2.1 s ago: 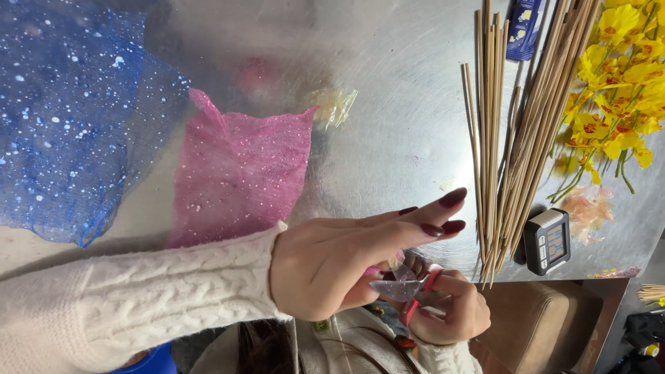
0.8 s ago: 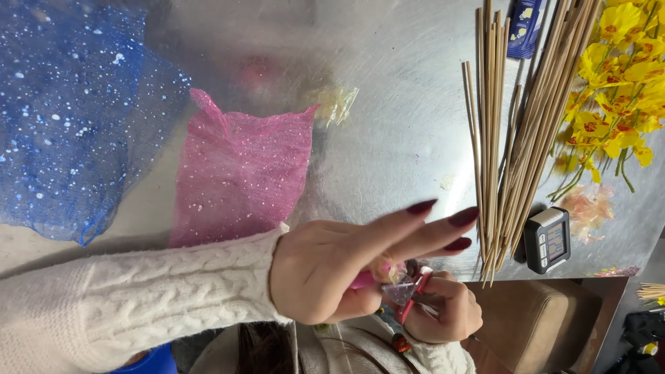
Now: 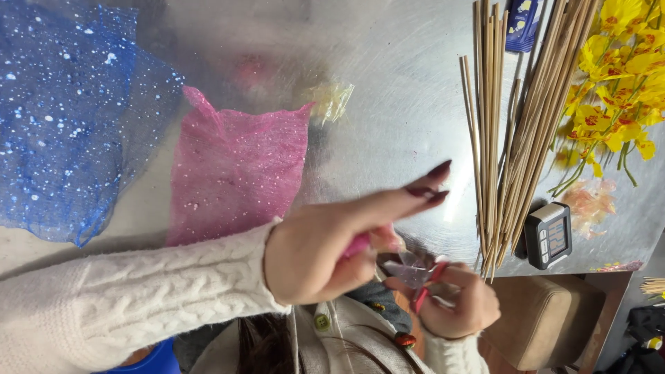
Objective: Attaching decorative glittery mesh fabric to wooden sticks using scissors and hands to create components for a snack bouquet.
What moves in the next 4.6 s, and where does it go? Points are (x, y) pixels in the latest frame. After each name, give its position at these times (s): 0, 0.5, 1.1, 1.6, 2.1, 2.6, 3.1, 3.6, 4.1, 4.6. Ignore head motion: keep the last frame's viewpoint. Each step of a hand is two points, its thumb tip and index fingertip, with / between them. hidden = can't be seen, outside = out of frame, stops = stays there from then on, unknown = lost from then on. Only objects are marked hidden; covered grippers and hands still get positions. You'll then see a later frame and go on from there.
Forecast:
red-handled scissors: (419, 277) (445, 197) (436, 189) stops
pink glitter mesh piece: (359, 245) (359, 185) (400, 232) (406, 234) (403, 243) (389, 260) (379, 234) (373, 269) (393, 224) (407, 211)
crumpled scrap of clear tape: hidden hidden (413, 221) (418, 224) (423, 230) (415, 207) (409, 188) (404, 171) (433, 129) (433, 129)
left hand: (377, 229)/(412, 188) (369, 183)/(406, 151) (394, 235)/(423, 191) (394, 238)/(423, 219) (396, 240)/(444, 215) (396, 270)/(438, 210) (377, 229)/(425, 171) (375, 276)/(449, 223) (398, 229)/(413, 197) (391, 189)/(395, 192)
right hand: (396, 275)/(444, 270) (455, 244)/(484, 233) (428, 251)/(444, 228) (442, 235)/(429, 224) (451, 235)/(441, 226) (509, 209)/(500, 200) (402, 230)/(392, 201) (416, 178)/(427, 171) (460, 188)/(443, 153) (441, 216)/(454, 209)

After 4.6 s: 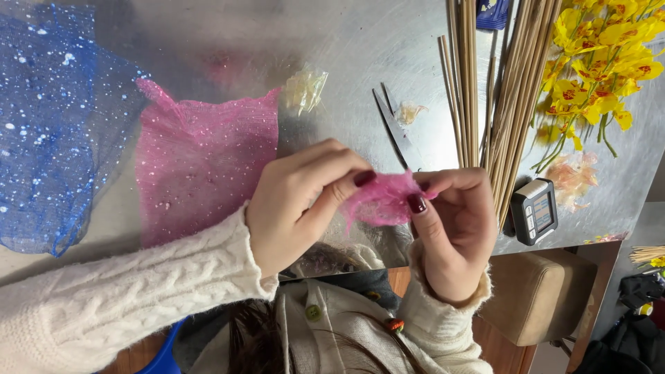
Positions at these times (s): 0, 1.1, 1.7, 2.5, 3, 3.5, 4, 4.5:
pink glitter mesh piece: (384, 198) (377, 188) (428, 246) (398, 314) (427, 368) outside (133, 340) (128, 365)
left hand: (365, 177)/(371, 180) (354, 181)/(349, 183) (380, 225)/(389, 214) (414, 276)/(400, 283) (357, 331)/(287, 319) unknown
right hand: (419, 201)/(431, 193) (462, 208)/(469, 185) (512, 216)/(511, 216) (459, 284)/(450, 258) (514, 270)/(495, 256) outside (194, 218)/(178, 210) (152, 259)/(145, 256)

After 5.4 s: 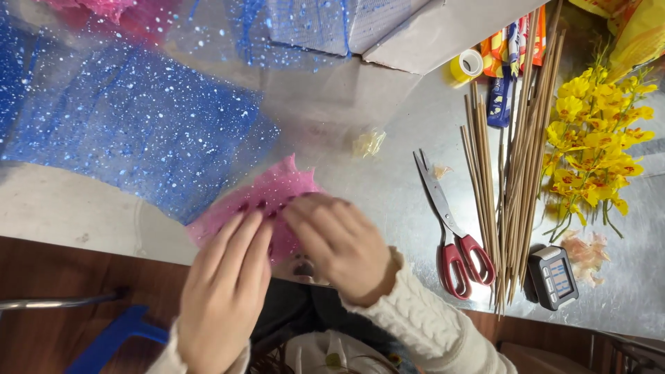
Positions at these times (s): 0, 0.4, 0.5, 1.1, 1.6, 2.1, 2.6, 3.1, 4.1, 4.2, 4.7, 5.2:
pink glitter mesh piece: (265, 213) (268, 206) (263, 201) (361, 217) stops
rolled pink mesh bud: hidden hidden hidden hidden hidden outside hidden hidden (381, 111) stops
short wooden stick: hidden hidden hidden hidden hidden hidden hidden hidden hidden hidden (656, 82) (549, 161)
left hand: (264, 243)/(259, 222) (277, 244)/(265, 196) (281, 239)/(264, 193) (331, 295)/(300, 225) (434, 17)/outside outside outside outside outside outside outside outside
right hand: (299, 222)/(288, 206) (295, 231)/(284, 194) (304, 229)/(293, 191) outside outside outside unknown

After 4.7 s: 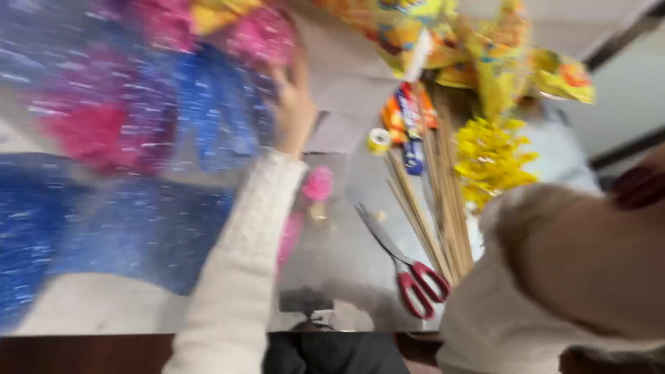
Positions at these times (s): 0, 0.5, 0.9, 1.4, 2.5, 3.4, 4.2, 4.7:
rolled pink mesh bud: (317, 184) (317, 184) (327, 179) (328, 179) (322, 163) (360, 276) (379, 292) (369, 286)
crumpled scrap of clear tape: (380, 216) (380, 216) (380, 216) (374, 206) hidden (320, 208) stops
short wooden stick: (407, 142) (437, 190) (427, 187) (413, 183) (413, 183) (413, 183) (413, 183) hidden
left hand: (289, 92)/(293, 45) (299, 94)/(291, 53) (328, 193)/(304, 181) (326, 205)/(327, 198) (322, 171)/(321, 167) (356, 283)/(352, 255) (377, 303)/(396, 284) (369, 282)/(378, 265)
right hand: (494, 204)/(521, 220) (433, 183)/(436, 198) (414, 193)/(414, 182) (382, 200)/(377, 201) (331, 243)/(330, 240) (372, 300)/(374, 291) (391, 259)/(390, 271) (387, 278)/(382, 281)

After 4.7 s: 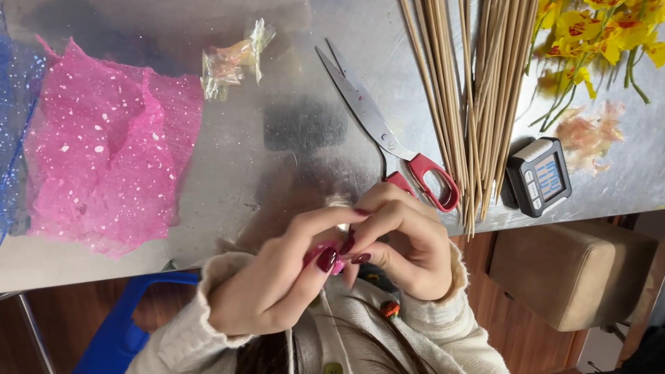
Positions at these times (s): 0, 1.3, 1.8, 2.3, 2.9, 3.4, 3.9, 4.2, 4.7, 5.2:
red-handled scissors: (393, 145) (403, 156) (446, 243) (396, 260) (390, 261) (385, 259) (389, 257) (388, 256) (379, 259) (373, 259)
rolled pink mesh bud: (326, 260) (295, 251) (279, 242) (281, 227) (291, 226) (276, 229) (279, 225) (292, 221) (286, 222) (287, 224)
left hand: (324, 264)/(348, 215) (284, 237)/(312, 217) (282, 238)/(265, 212) (278, 232)/(274, 200) (293, 240)/(277, 198) (287, 237)/(274, 201) (286, 238)/(273, 200) (303, 231)/(264, 181) (300, 234)/(273, 201) (299, 239)/(266, 205)
right hand: (362, 253)/(353, 247) (416, 201)/(441, 188) (469, 223)/(488, 228) (408, 259)/(431, 257) (413, 260)/(420, 261) (407, 257)/(411, 258) (411, 260)/(416, 258) (413, 263)/(416, 260) (386, 252)/(401, 257) (384, 249)/(396, 259)

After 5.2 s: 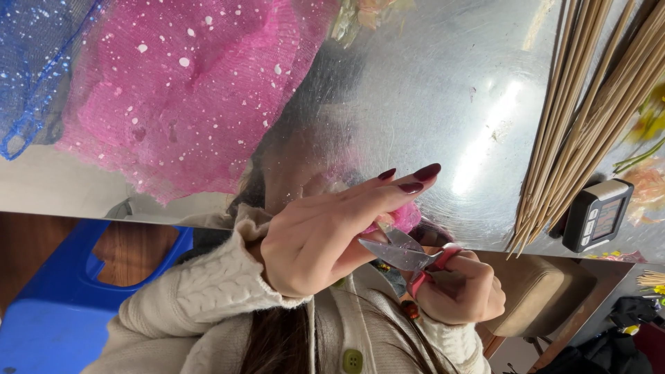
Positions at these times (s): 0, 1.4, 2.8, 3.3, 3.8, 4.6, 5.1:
red-handled scissors: (418, 260) (423, 273) (424, 268) (424, 268) (421, 267) stops
rolled pink mesh bud: (398, 217) (368, 273) (381, 280) (395, 238) (400, 242) (403, 251) (410, 249)
left hand: (389, 232)/(399, 194) (376, 232)/(400, 235) (383, 228)/(407, 236) (393, 229)/(416, 211) (393, 235)/(416, 212) (387, 236)/(412, 219) (394, 239)/(414, 226)
right hand: (431, 252)/(447, 266) (428, 267)/(449, 267) (397, 283)/(439, 272) (392, 279)/(438, 271) (388, 284)/(435, 272) (381, 269)/(426, 279) (381, 281)/(426, 286)

